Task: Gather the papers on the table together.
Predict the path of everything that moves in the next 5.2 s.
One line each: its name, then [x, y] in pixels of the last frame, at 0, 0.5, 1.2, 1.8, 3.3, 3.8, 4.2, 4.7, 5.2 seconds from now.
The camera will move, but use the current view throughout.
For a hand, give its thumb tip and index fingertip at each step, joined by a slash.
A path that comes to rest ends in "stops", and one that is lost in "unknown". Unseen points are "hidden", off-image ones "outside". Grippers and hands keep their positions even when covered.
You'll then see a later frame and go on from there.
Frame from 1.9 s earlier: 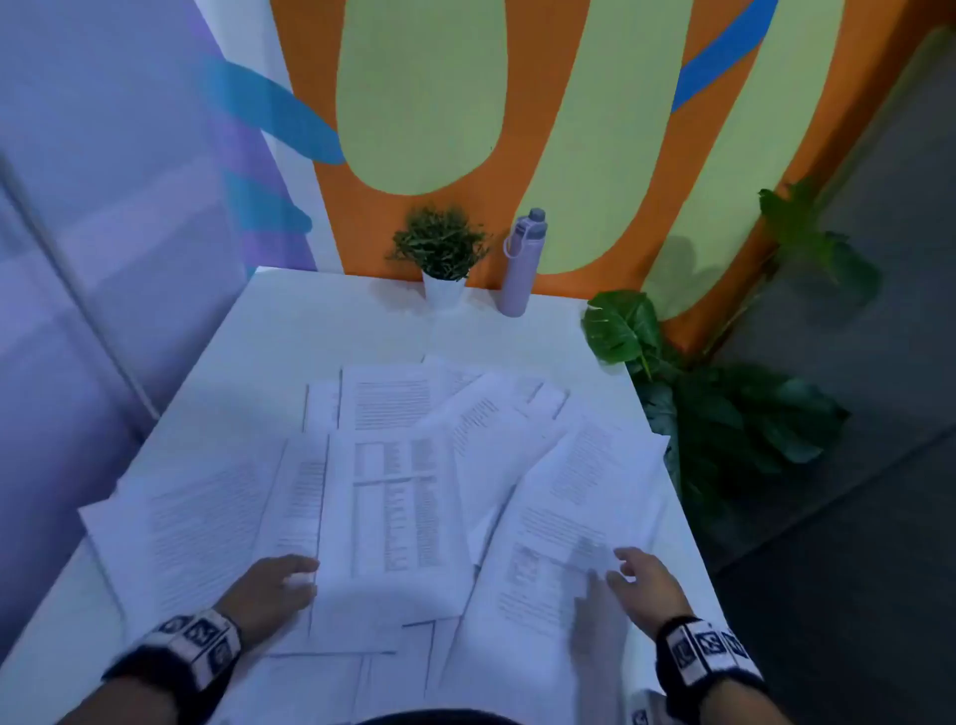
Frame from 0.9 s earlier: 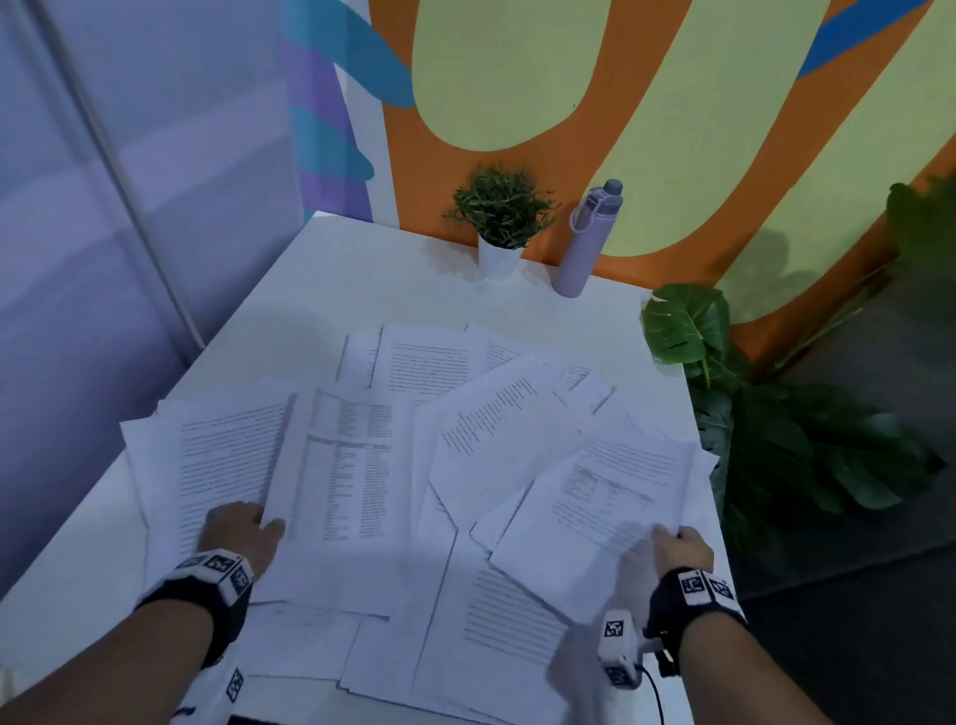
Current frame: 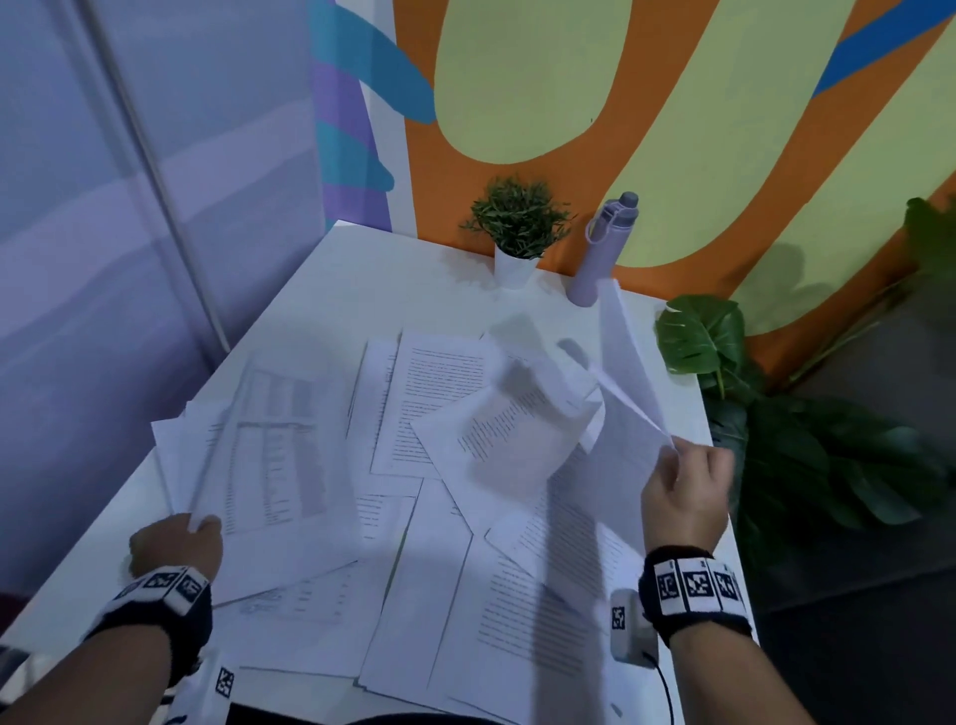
stack of printed papers with contents page: [299, 478] [270, 515] [292, 533] [303, 526] [393, 501] [432, 546] [406, 532] [455, 490] [433, 500]
left hand: [205, 521]/[204, 546] [198, 556]/[184, 565] [226, 560]/[219, 557] [241, 526]/[219, 515] [307, 520]/[300, 497] [337, 514]/[321, 522] [323, 531]/[321, 492] [357, 476]/[339, 463] [327, 538]/[326, 501]
right hand: [673, 455]/[671, 446] [587, 432]/[581, 455] [576, 509]/[611, 485] [648, 571]/[649, 572] [667, 418]/[680, 392] [528, 527]/[522, 512] [568, 549]/[579, 533] [594, 553]/[593, 551] [644, 477]/[638, 456]

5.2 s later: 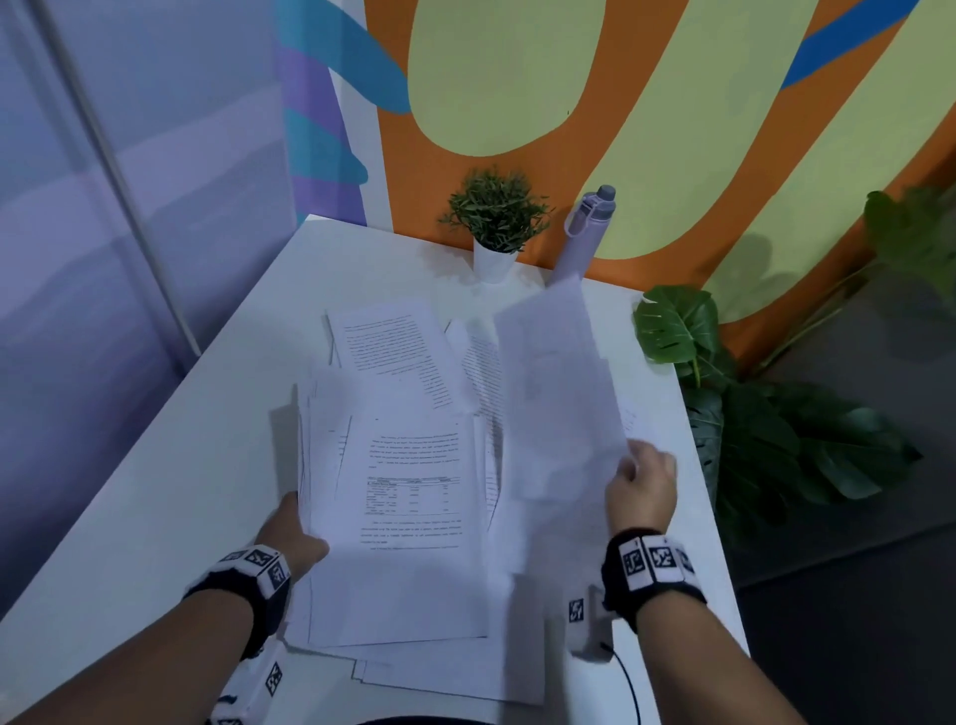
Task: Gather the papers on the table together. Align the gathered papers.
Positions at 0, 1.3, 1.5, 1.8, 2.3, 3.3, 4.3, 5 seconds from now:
stack of printed papers with contents page: [426, 501] [435, 399] [435, 383] [450, 474] [443, 467] [429, 477] [458, 437] [446, 461]
left hand: [317, 545]/[314, 507] [373, 480]/[362, 452] [380, 476]/[372, 442] [393, 501]/[386, 459] [383, 440]/[365, 419] [374, 449]/[309, 385] [361, 433]/[365, 405] [355, 429]/[350, 410]
right hand: [633, 468]/[626, 448] [534, 452]/[544, 406] [540, 460]/[562, 417] [534, 499]/[552, 427] [534, 451]/[551, 393] [518, 487]/[516, 441] [546, 428]/[565, 393] [538, 459]/[554, 393]

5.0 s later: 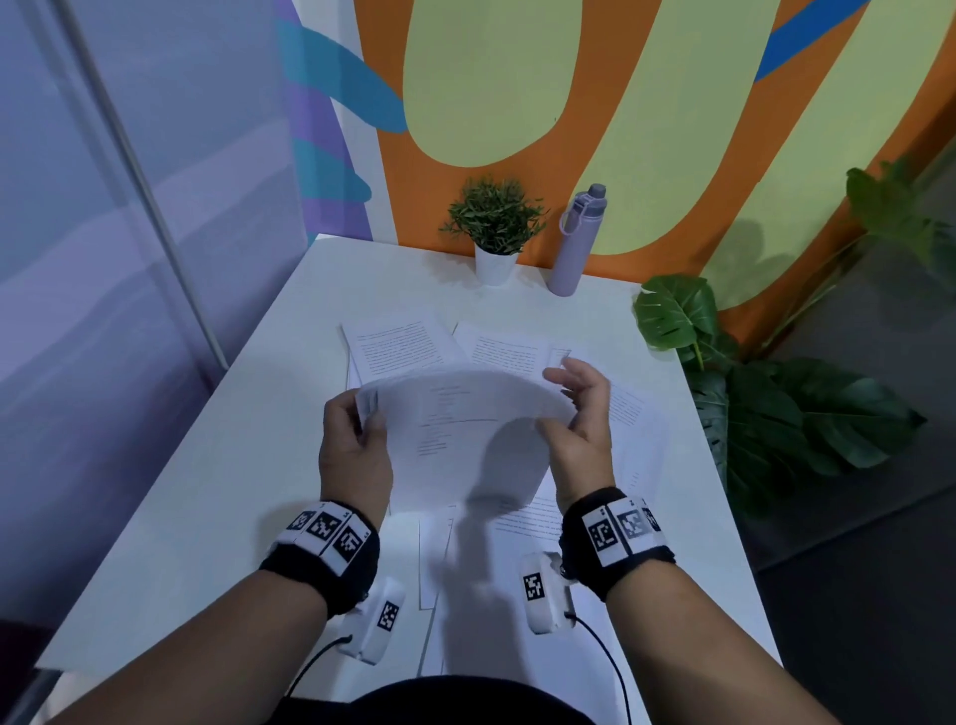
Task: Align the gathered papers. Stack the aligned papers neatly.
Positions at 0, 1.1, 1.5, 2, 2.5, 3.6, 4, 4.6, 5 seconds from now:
stack of printed papers with contents page: [460, 437] [462, 439] [469, 443] [466, 452] [470, 447] [457, 436] [399, 457] [229, 539] [247, 513]
stack of printed papers with text pages: [508, 538] [508, 538] [508, 538] [508, 538] [508, 538] [508, 538] [508, 538] [465, 470] [485, 451]
left hand: [377, 414]/[372, 396] [377, 452]/[370, 403] [398, 419]/[389, 379] [409, 439]/[390, 399] [404, 427]/[408, 409] [397, 444]/[394, 420] [329, 494]/[333, 471] [164, 572]/[152, 531] [390, 509]/[391, 466]
right hand: [544, 430]/[554, 369] [544, 446]/[561, 392] [540, 429]/[550, 382] [546, 422]/[543, 380] [535, 443]/[544, 414] [530, 441]/[528, 461] [518, 468]/[506, 459] [569, 536]/[563, 514] [564, 585]/[548, 535]

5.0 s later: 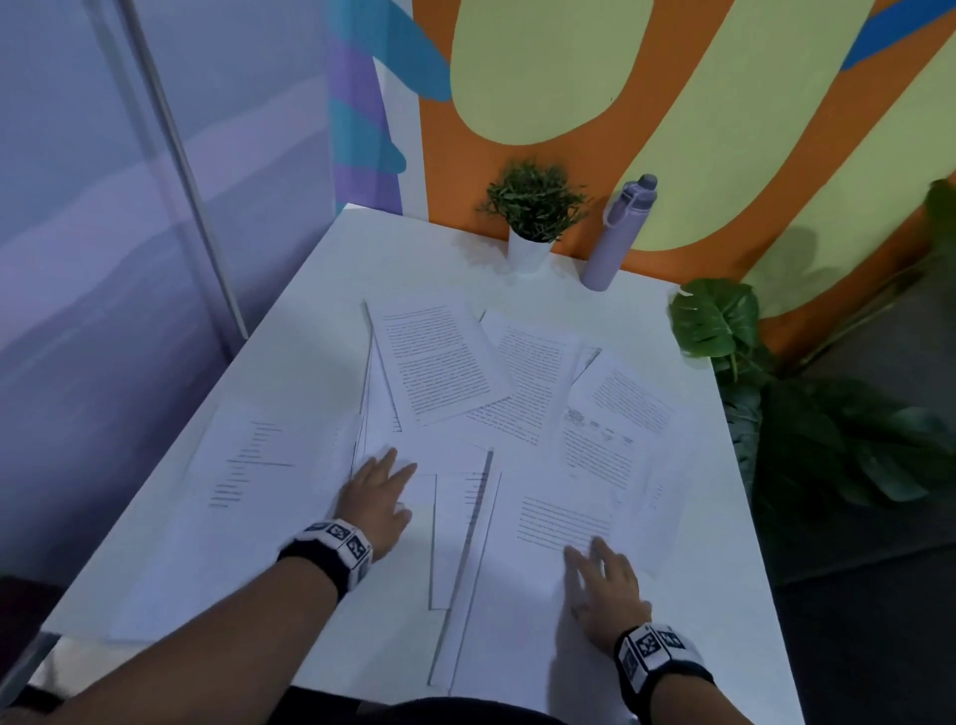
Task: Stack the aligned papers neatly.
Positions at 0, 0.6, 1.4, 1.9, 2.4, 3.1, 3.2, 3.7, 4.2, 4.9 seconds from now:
stack of printed papers with text pages: [523, 463] [545, 495] [551, 508] [548, 485] [495, 440] [565, 500] [567, 504] [551, 518] [510, 468] [493, 525]
left hand: [406, 503]/[409, 457] [436, 600]/[463, 546] [392, 554]/[408, 520] [313, 497]/[338, 457] [345, 436]/[339, 387] [439, 470]/[440, 474] [434, 472]/[441, 470] [419, 497]/[414, 489] [349, 435]/[358, 409] [396, 526]/[378, 488]
right hand: [578, 597]/[565, 543] [636, 589]/[649, 570] [639, 575]/[633, 562] [642, 489]/[649, 498] [601, 500]/[604, 487] [627, 569]/[622, 567] [652, 554]/[646, 561] [668, 589]/[705, 546] [634, 551]/[641, 509] [584, 535]/[610, 519]

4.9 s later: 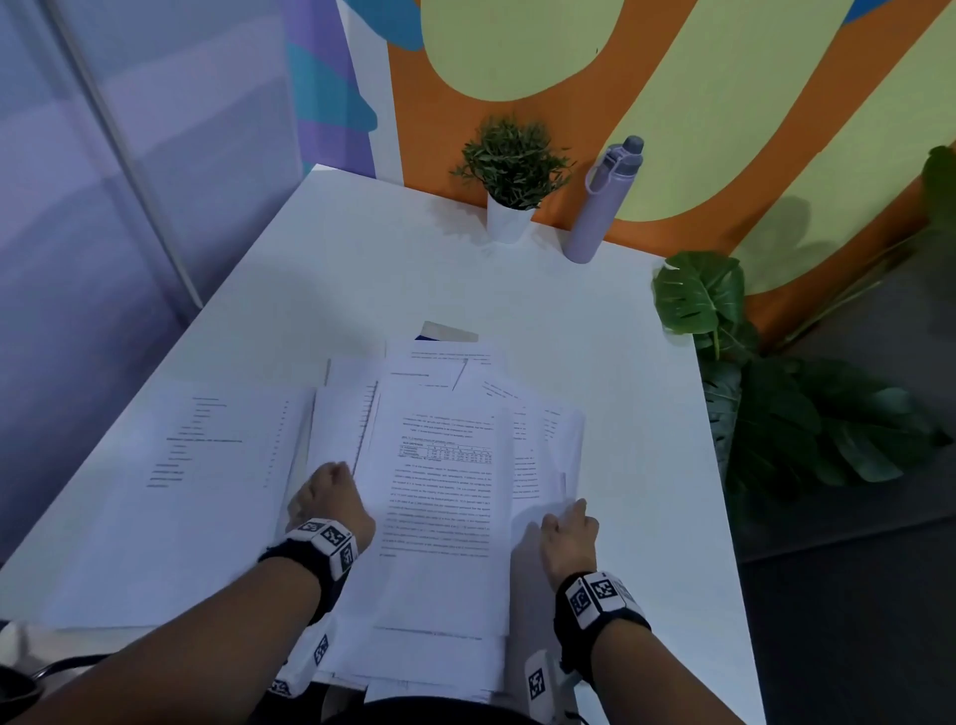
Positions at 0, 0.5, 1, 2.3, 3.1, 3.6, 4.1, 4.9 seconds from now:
stack of printed papers with text pages: [445, 508] [451, 520] [444, 519] [509, 396] [495, 371] [486, 388] [477, 380] [471, 406]
left hand: [355, 505]/[339, 465] [359, 492]/[333, 464] [391, 491]/[365, 455] [441, 404]/[391, 414] [398, 383]/[388, 375] [430, 368]/[416, 338] [404, 368]/[418, 338] [420, 354]/[383, 318]
right hand: [550, 515]/[580, 499] [536, 517]/[563, 492] [512, 526]/[519, 485] [544, 421]/[543, 422] [551, 381]/[586, 350] [551, 407]/[595, 348] [577, 381]/[643, 303] [550, 424]/[564, 369]

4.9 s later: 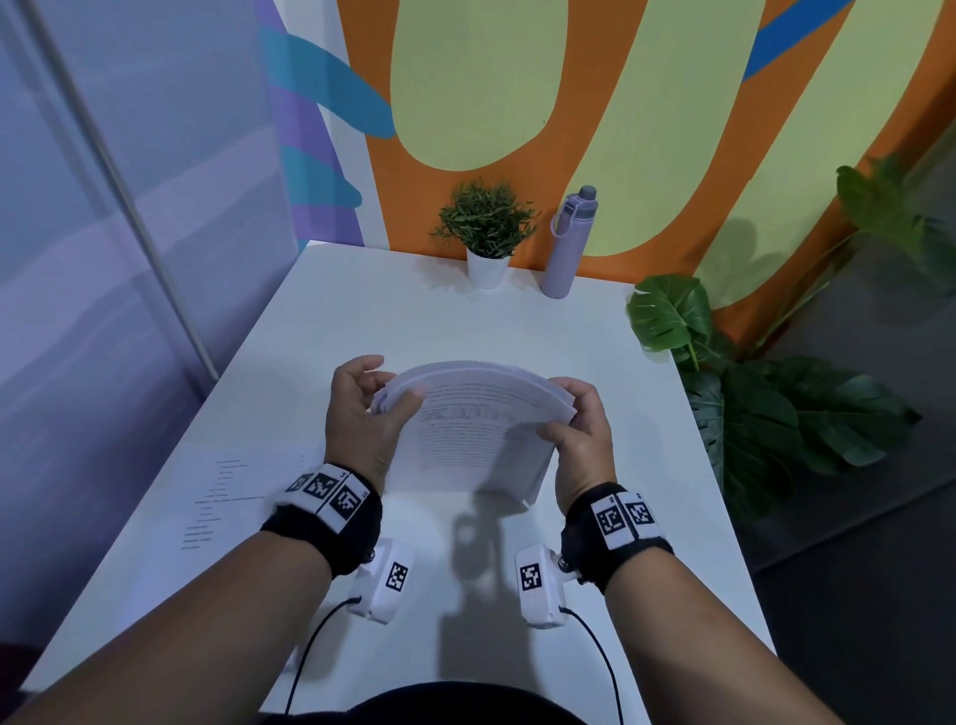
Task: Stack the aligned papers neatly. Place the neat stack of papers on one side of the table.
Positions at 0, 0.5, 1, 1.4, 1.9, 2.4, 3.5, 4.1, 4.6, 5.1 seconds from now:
stack of printed papers with contents page: [212, 523] [212, 523] [212, 523] [212, 523] [212, 523] [212, 523] [212, 523] [231, 553] [344, 509] [424, 555]
stack of printed papers with text pages: [471, 429] [470, 431] [473, 444] [473, 448] [468, 453] [469, 459] [445, 483] [482, 531] [512, 547] [520, 556]
left hand: [422, 390]/[388, 363] [398, 390]/[383, 356] [405, 440]/[398, 402] [404, 431]/[397, 406] [404, 406]/[405, 392] [423, 429]/[398, 399] [360, 443]/[344, 432] [190, 599]/[147, 568] [282, 509]/[288, 486] [365, 548]/[358, 537]
right hand: [541, 438]/[547, 389] [546, 428]/[557, 362] [538, 449]/[547, 408] [534, 431]/[549, 385] [561, 423]/[543, 379] [547, 415]/[569, 377] [518, 474]/[517, 480] [546, 524]/[540, 526] [572, 542]/[571, 544] [523, 547]/[526, 549]

